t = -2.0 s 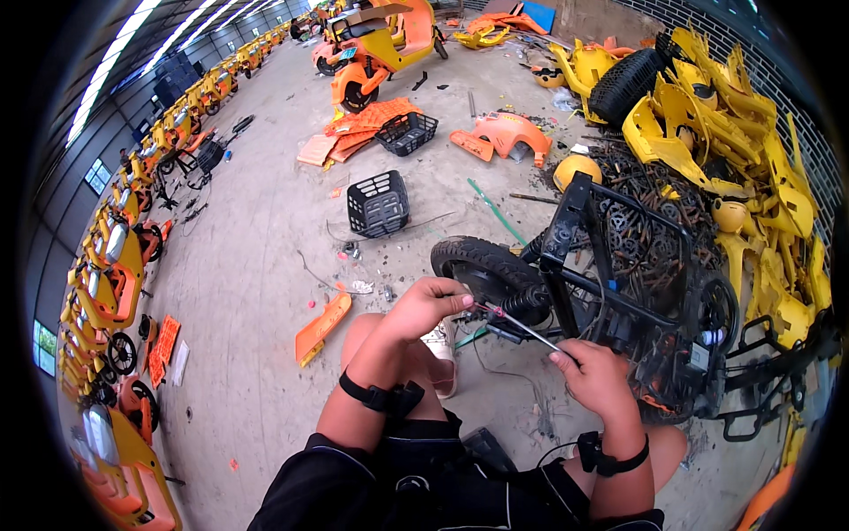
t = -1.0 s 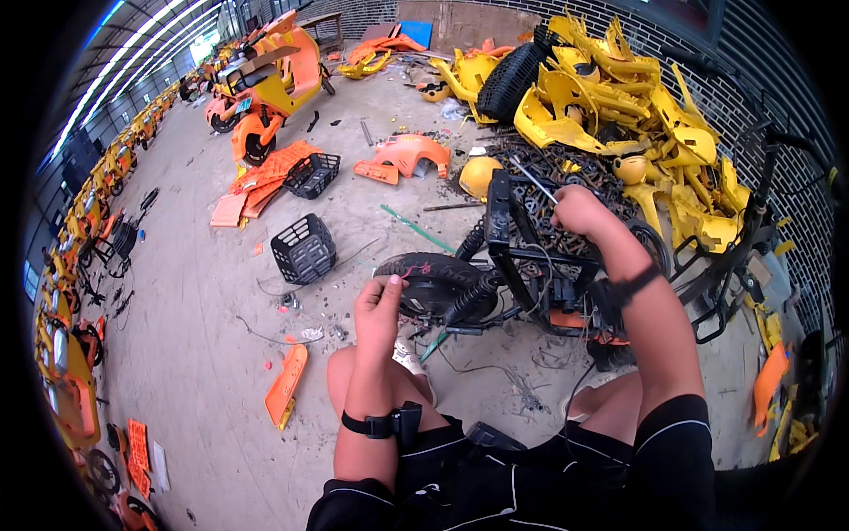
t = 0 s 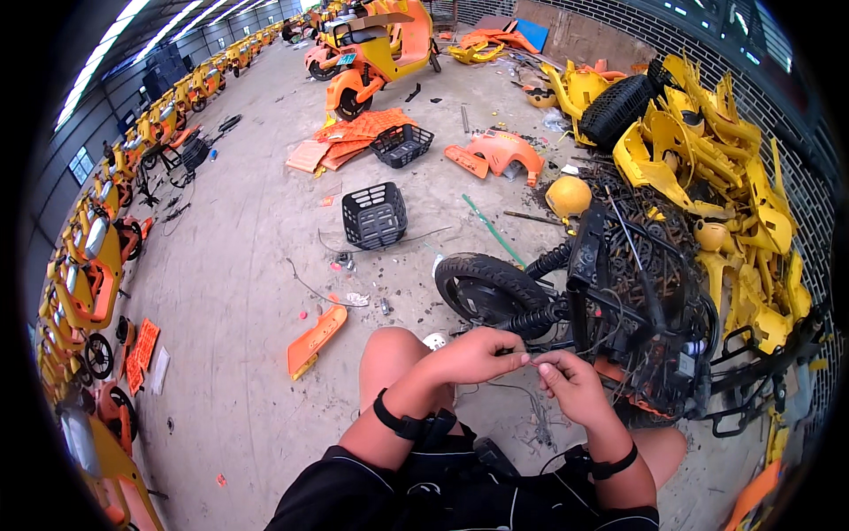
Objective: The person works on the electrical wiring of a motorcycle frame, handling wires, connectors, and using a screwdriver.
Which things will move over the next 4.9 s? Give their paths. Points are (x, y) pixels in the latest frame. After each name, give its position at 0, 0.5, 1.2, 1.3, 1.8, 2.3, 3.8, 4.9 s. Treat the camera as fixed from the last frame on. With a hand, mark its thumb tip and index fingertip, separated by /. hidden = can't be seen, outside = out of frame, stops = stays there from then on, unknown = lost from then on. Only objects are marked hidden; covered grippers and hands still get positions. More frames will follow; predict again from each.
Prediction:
thin red wire with connector: (533, 358) (543, 352) (541, 336) (542, 334) (557, 357) (482, 336) (476, 335) (418, 338)
left hand: (526, 359)/(519, 360) (514, 342)/(510, 346) (482, 318)/(480, 322) (486, 323)/(483, 328) (435, 265)/(443, 258) (357, 262)/(352, 244) (233, 188)/(234, 167) (233, 195)/(246, 163)
right hand: (540, 372)/(535, 364) (578, 369)/(576, 369) (591, 348)/(587, 350) (593, 344)/(589, 347) (617, 353)/(616, 354) (626, 384)/(629, 384) (613, 391)/(617, 387) (586, 392)/(588, 389)

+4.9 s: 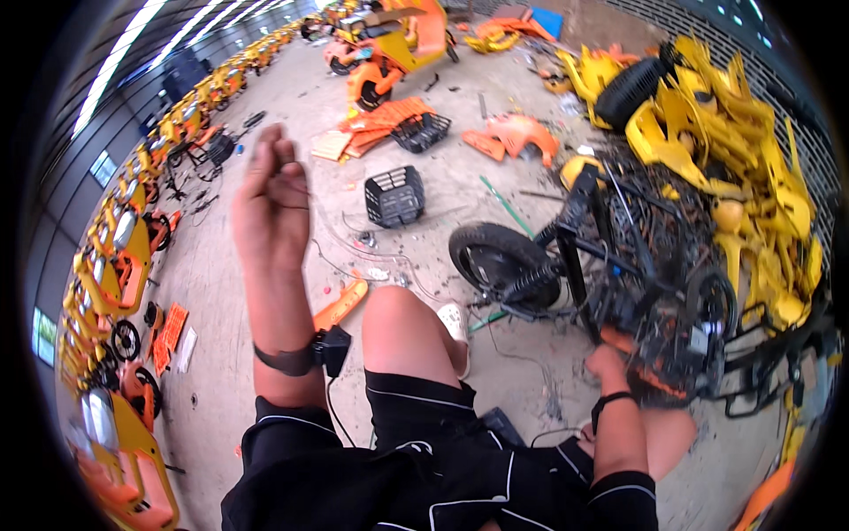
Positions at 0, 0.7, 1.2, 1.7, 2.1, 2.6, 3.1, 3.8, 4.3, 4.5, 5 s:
thin red wire with connector: (418, 285) (556, 270) (591, 286) (596, 301) (587, 303) (561, 304) (567, 299) (578, 302) (577, 299) (562, 299) (573, 278)
left hand: (258, 148)/(269, 126) (521, 175)/(533, 159) (588, 279)/(607, 265) (592, 316)/(596, 296) (580, 313)/(582, 311) (559, 312)/(560, 308) (559, 309)/(564, 306) (566, 304)/(571, 308) (549, 301)/(561, 305) (538, 307)/(548, 317) (504, 286)/(510, 319)
right hand: (595, 361)/(598, 359) (565, 322)/(569, 317) (571, 308)/(572, 286) (604, 296)/(610, 290) (589, 302)/(597, 295) (562, 302)/(569, 294) (575, 295)/(579, 287) (588, 298)/(591, 290) (599, 295)/(595, 291) (586, 287)/(584, 284) (667, 252)/(658, 255)

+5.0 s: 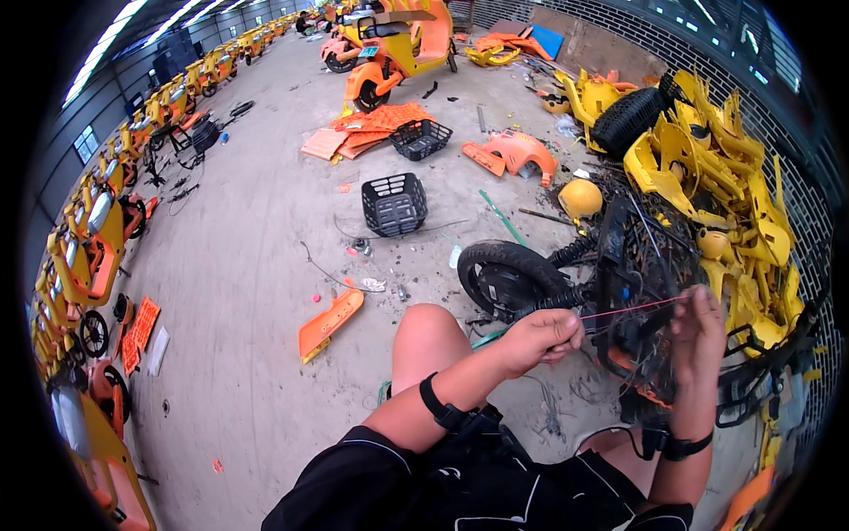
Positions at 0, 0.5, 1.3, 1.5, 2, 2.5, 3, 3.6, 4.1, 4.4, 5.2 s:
thin red wire with connector: (631, 308) (669, 302) (679, 283) (672, 290) (663, 303) (663, 301) (658, 337) (663, 339) (657, 336) (632, 339) (629, 325)
left hand: (572, 314)/(572, 345) (559, 306)/(557, 333) (508, 244)/(508, 269) (501, 240)/(501, 265) (503, 240)/(508, 264) (483, 238)/(493, 256) (520, 278)/(526, 288) (534, 287)/(532, 283) (516, 278)/(516, 278) (513, 279)/(509, 277) (531, 326)/(526, 321)
right hand: (705, 288)/(696, 290) (793, 279)/(785, 274) (831, 318)/(824, 317) unknown

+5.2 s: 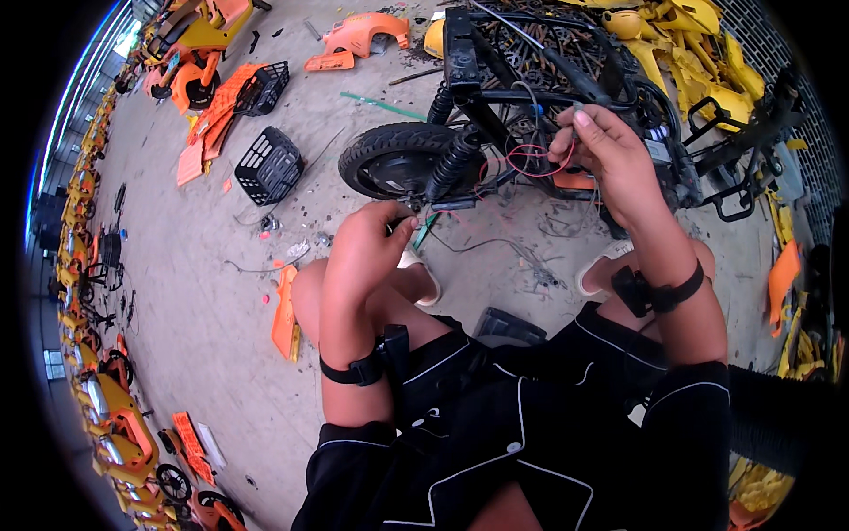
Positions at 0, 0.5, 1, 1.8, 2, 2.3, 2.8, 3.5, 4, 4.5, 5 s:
thin red wire with connector: (537, 159) (585, 174) (571, 169) (521, 242) (528, 249) (541, 245) (563, 238) (591, 229) (560, 262) (689, 281) (712, 356)
left hand: (414, 223)/(408, 220) (459, 233)/(445, 189) (557, 233)/(556, 230) (545, 219)/(543, 220) (538, 212)/(536, 210) (517, 186)/(516, 174) (619, 263)/(613, 230) (573, 194)/(581, 199) (561, 195)/(567, 176) (555, 186)/(550, 156) (517, 207)/(517, 198)
right hand: (582, 116)/(561, 123) (594, 142)/(572, 145) (616, 106)/(595, 106) (521, 288)/(521, 245) (506, 309)/(512, 253) (498, 230)/(569, 185) (756, 163)/(744, 156) (643, 205)/(614, 207) (571, 234)/(552, 240) (707, 245)/(687, 220) (715, 346)/(713, 346)

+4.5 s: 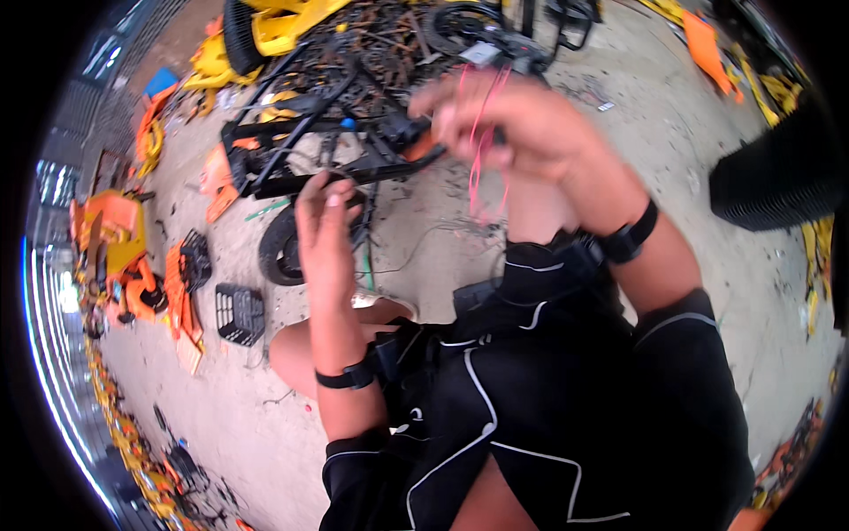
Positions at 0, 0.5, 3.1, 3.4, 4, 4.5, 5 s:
thin red wire with connector: (480, 153) (670, 165) hidden hidden hidden hidden hidden
grey cable sheath: (325, 168) (325, 168) (325, 168) (325, 168) (319, 164) (283, 235) (198, 316)
dark grey wiring harness cable: hidden hidden (445, 116) (438, 109) (434, 56) stops
left hand: (331, 199)/(324, 178) (357, 222)/(359, 213) (367, 239)/(358, 228) (353, 209)/(332, 191) (327, 174)/(333, 164) (296, 280)/(298, 280) (221, 361)/(217, 357)
right hand: (448, 112)/(425, 113) (665, 154)/(663, 155) (446, 123)/(455, 125) (439, 126)/(451, 128) (419, 25)/(420, 31) (420, 26)/(421, 36) (415, 22)/(414, 28)

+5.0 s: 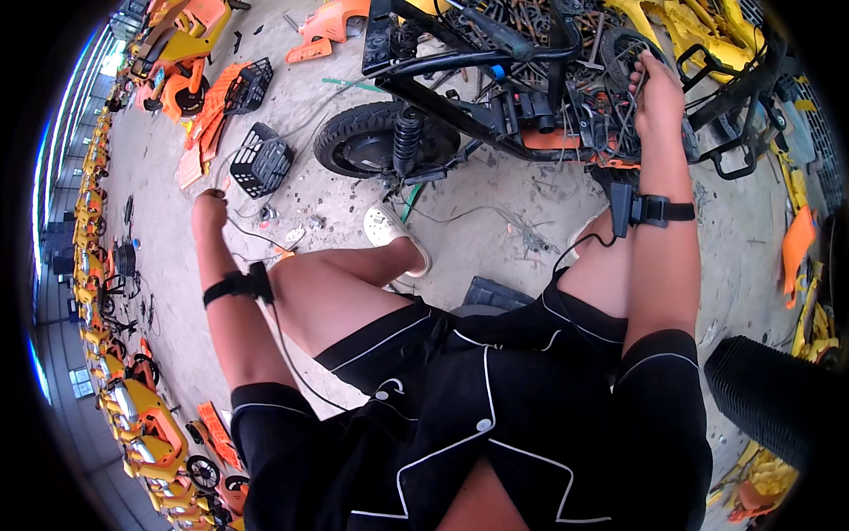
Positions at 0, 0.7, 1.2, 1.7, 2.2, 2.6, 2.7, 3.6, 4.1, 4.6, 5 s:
grey cable sheath: (223, 146) (220, 158) (337, 183) (424, 245) (425, 266) (420, 252) (420, 252) (431, 133) (385, 23) (406, 58) (406, 58)
grey cable sheath: (471, 210) (471, 210) (471, 210) (471, 210) (471, 210) (471, 210) (471, 209) (411, 91) outside (416, 84) (416, 84)
dark grey wiring harness cable: (634, 93) (640, 102) (643, 102) (637, 96) (636, 94) (647, 103) (646, 103) (625, 50) (629, 45) (624, 46) (643, 71)
left hand: (220, 204)/(217, 197) (216, 164)/(219, 162) (362, 149)/(368, 157) (441, 208)/(440, 214) (433, 226)/(417, 232) (413, 197)/(398, 195) (413, 196)/(410, 199) (379, 46)/(393, 37) outside outside (342, 74)/(331, 56)
right hand: (641, 52)/(634, 54) (654, 59)/(646, 58) (653, 58)/(647, 60) (648, 52)/(642, 55) (643, 51)/(637, 54) (655, 57)/(649, 63) (654, 56)/(648, 62) (635, 49)/(629, 58) (635, 56)/(628, 64) (630, 66)/(625, 72) (653, 78)/(644, 68)

